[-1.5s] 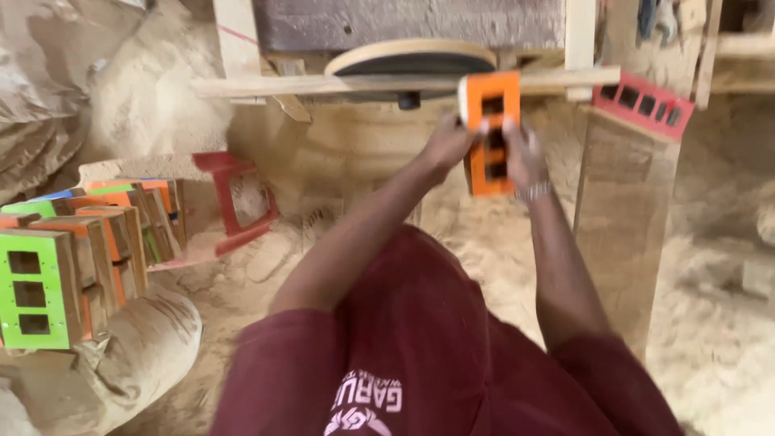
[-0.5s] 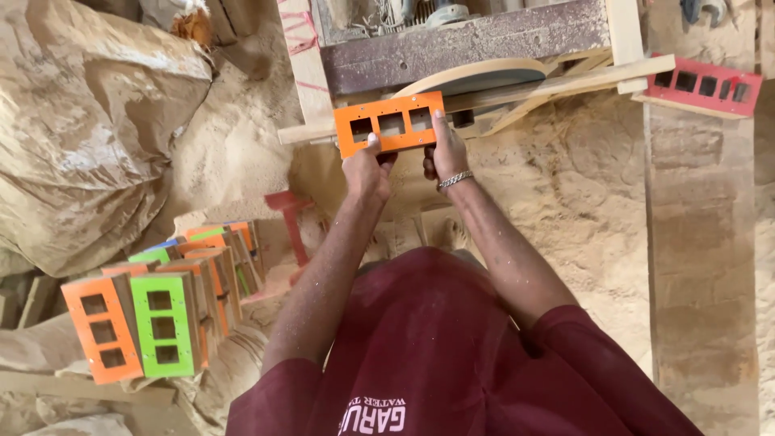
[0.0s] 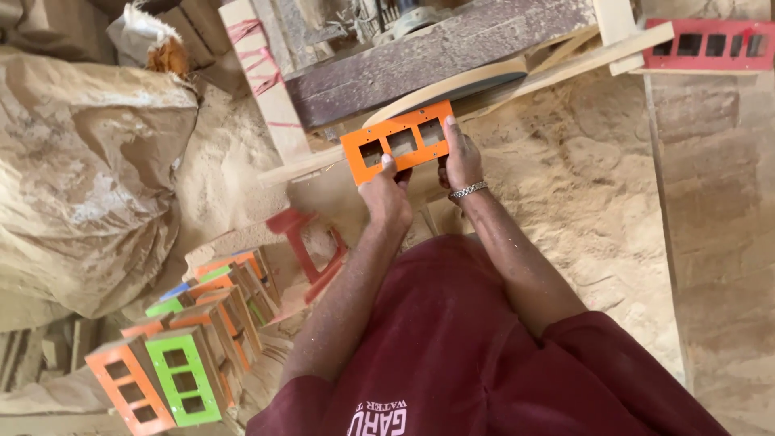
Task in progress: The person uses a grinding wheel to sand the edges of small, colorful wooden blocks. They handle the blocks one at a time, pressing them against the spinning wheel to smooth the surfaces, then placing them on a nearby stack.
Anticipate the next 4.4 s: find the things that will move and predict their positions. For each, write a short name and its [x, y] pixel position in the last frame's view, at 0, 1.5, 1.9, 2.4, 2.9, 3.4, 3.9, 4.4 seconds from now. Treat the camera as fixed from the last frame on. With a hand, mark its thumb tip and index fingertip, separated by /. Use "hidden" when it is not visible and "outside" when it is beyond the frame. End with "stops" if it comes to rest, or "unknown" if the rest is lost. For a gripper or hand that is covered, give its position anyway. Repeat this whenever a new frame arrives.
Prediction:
orange wooden block with three square holes: [400, 142] [553, 135] [528, 215] [490, 222] [448, 167] [448, 153] [505, 134] [526, 175]
left hand: [386, 157]/[379, 152] [514, 155]/[499, 129] [484, 233]/[465, 189] [465, 234]/[453, 198] [423, 164]/[441, 161] [427, 154]/[434, 168] [486, 138]/[483, 148] [508, 178]/[487, 169]
right hand: [452, 117]/[441, 145] [599, 123]/[579, 117] [569, 229]/[571, 181] [486, 226]/[507, 181] [459, 142]/[448, 162] [456, 129]/[454, 157] [516, 113]/[506, 130] [520, 168]/[547, 158]

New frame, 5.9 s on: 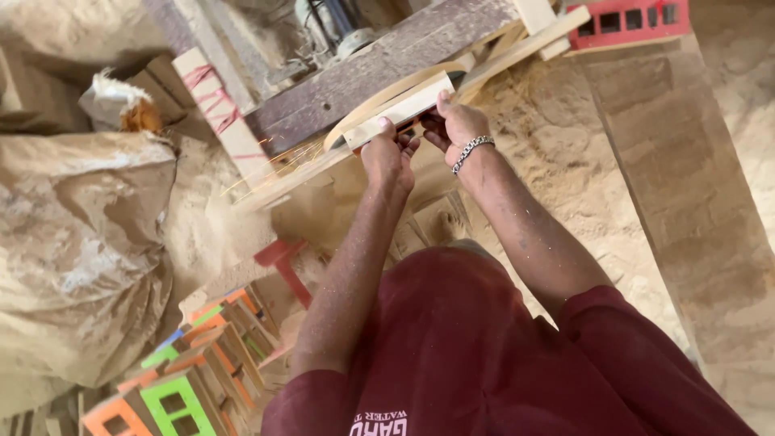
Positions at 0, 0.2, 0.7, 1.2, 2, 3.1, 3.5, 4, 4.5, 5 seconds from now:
orange wooden block with three square holes: [398, 113] [409, 109] [498, 84] [702, 232] [733, 259] stops
green wooden block with three square holes: [180, 411] [180, 411] [180, 411] [180, 411] [180, 411] [180, 411] [199, 386] [300, 324] [407, 258] [443, 252]
left hand: [383, 118]/[392, 118] [395, 115]/[400, 114] [456, 97]/[466, 97] [554, 228]/[560, 223] [375, 283]/[374, 277] [228, 429]/outside [242, 379]/[205, 391] [283, 296]/[275, 285] [401, 256]/[412, 248] [413, 271]/[414, 257]
right hand: [442, 92]/[434, 102] [450, 90]/[443, 99] [550, 78]/[509, 91] [667, 248]/[665, 249] [600, 126]/[613, 97] [502, 259]/[507, 250] [494, 249]/[502, 246] [478, 253]/[481, 241] [434, 281]/[436, 244] [479, 266]/[473, 237]

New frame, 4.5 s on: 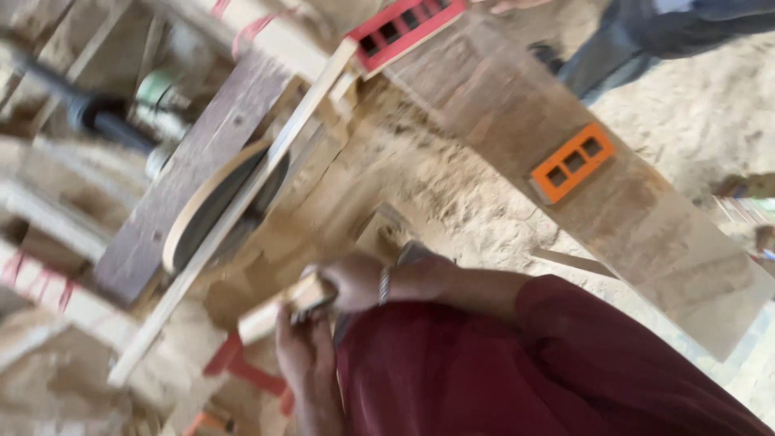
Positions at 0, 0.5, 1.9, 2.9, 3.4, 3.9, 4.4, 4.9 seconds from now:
green wooden block with three square holes: [286, 308] [312, 285] [252, 247] [294, 180] [324, 171] [298, 247] [257, 238] [245, 231]
left hand: [281, 309]/[292, 293] [296, 317]/[295, 302] [249, 270]/[255, 266] [292, 199]/[299, 199] [310, 203]/[306, 194] [293, 285]/[287, 275] [260, 264]/[263, 259] [246, 254]/[257, 247]
right hand: [311, 319]/[303, 282] [343, 283]/[329, 258] [272, 200]/[290, 216] [317, 130]/[326, 151] [364, 122]/[348, 128] [336, 219]/[326, 213] [280, 199]/[298, 216] [264, 187]/[294, 212]

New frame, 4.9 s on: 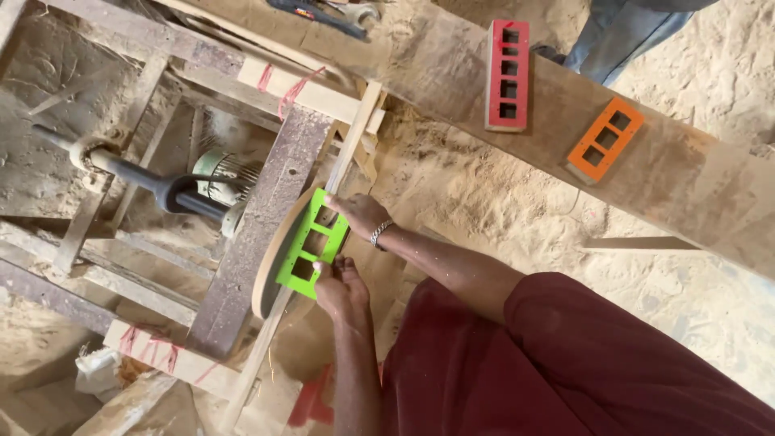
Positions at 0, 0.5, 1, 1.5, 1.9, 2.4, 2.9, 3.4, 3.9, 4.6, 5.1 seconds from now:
green wooden block with three square holes: [314, 242] [324, 249] [367, 277] [350, 258] [350, 249] [357, 230] [361, 211] [360, 299] [297, 299] [306, 281] [322, 247]
left hand: [315, 264]/[324, 257] [343, 278]/[344, 269] [356, 282]/[355, 268] [332, 261]/[343, 253] [334, 254]/[345, 250] [342, 240]/[350, 243] [345, 216]/[359, 218] [359, 307]/[345, 292] [298, 318]/[293, 314] [306, 298]/[299, 294] [321, 264]/[320, 261]
right hand: [327, 200]/[355, 220] [334, 219]/[347, 215] [359, 260]/[362, 248] [337, 239]/[355, 249] [339, 231]/[359, 240] [343, 213]/[356, 222] [350, 193]/[359, 207] [375, 288]/[364, 257] [313, 265]/[328, 278] [320, 236]/[338, 251] [335, 199]/[343, 210]

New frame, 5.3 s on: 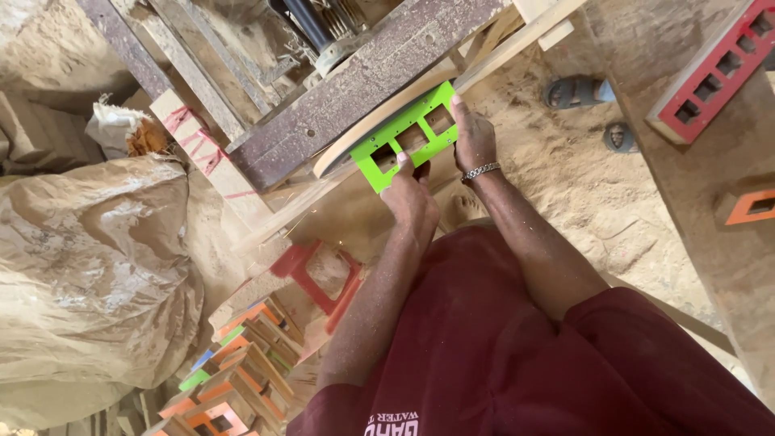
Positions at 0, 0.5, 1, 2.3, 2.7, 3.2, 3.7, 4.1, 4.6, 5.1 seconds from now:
green wooden block with three square holes: [409, 137] [440, 101] [471, 160] [404, 148] [418, 134] [440, 118] [461, 196] [451, 201] [430, 188] [370, 161]
left hand: [401, 154]/[398, 152] [435, 123]/[418, 125] [444, 185]/[428, 158] [391, 164]/[405, 151] [409, 155]/[423, 141] [426, 139]/[431, 127] [443, 222]/[425, 174] [452, 239]/[431, 215] [401, 228]/[367, 204] [340, 187]/[354, 182]
right hand: [461, 97]/[451, 115] [495, 68]/[485, 85] [543, 127]/[505, 117] [451, 110]/[447, 150] [465, 97]/[466, 136] [503, 98]/[485, 90] [516, 216]/[512, 159] [474, 221]/[487, 174] [468, 181]/[460, 158] [409, 123]/[402, 141]

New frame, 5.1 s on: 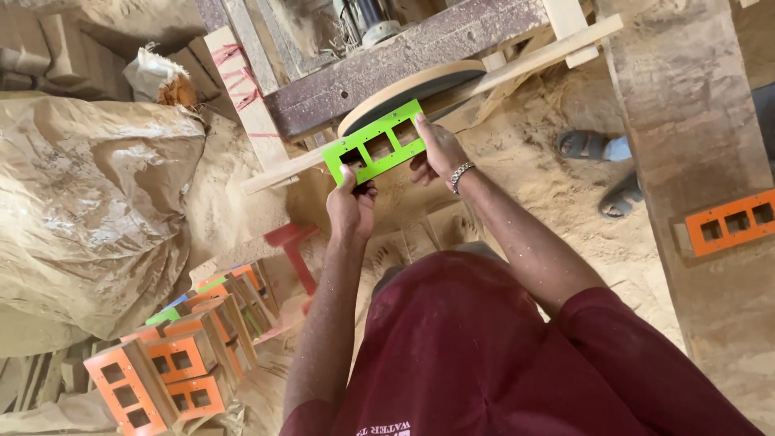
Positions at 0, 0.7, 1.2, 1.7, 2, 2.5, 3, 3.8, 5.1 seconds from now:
green wooden block with three square holes: [377, 145] [376, 145] [391, 128] [409, 109] [428, 120] [439, 108] [480, 210] [445, 204] [446, 152]
left hand: [344, 166]/[358, 164] [342, 164]/[352, 164] [363, 152]/[372, 153] [379, 137]/[386, 137] [394, 129]/[401, 134] [406, 126]/[413, 129] [430, 241]/[404, 206] [433, 210]/[431, 187] [429, 141]/[438, 151]
right hand: [420, 114]/[411, 134] [420, 118]/[428, 149] [442, 104]/[443, 139] [458, 83]/[455, 116] [473, 78]/[471, 115] [489, 76]/[482, 104] [529, 230]/[521, 176] [461, 198]/[468, 176] [456, 125]/[446, 148]

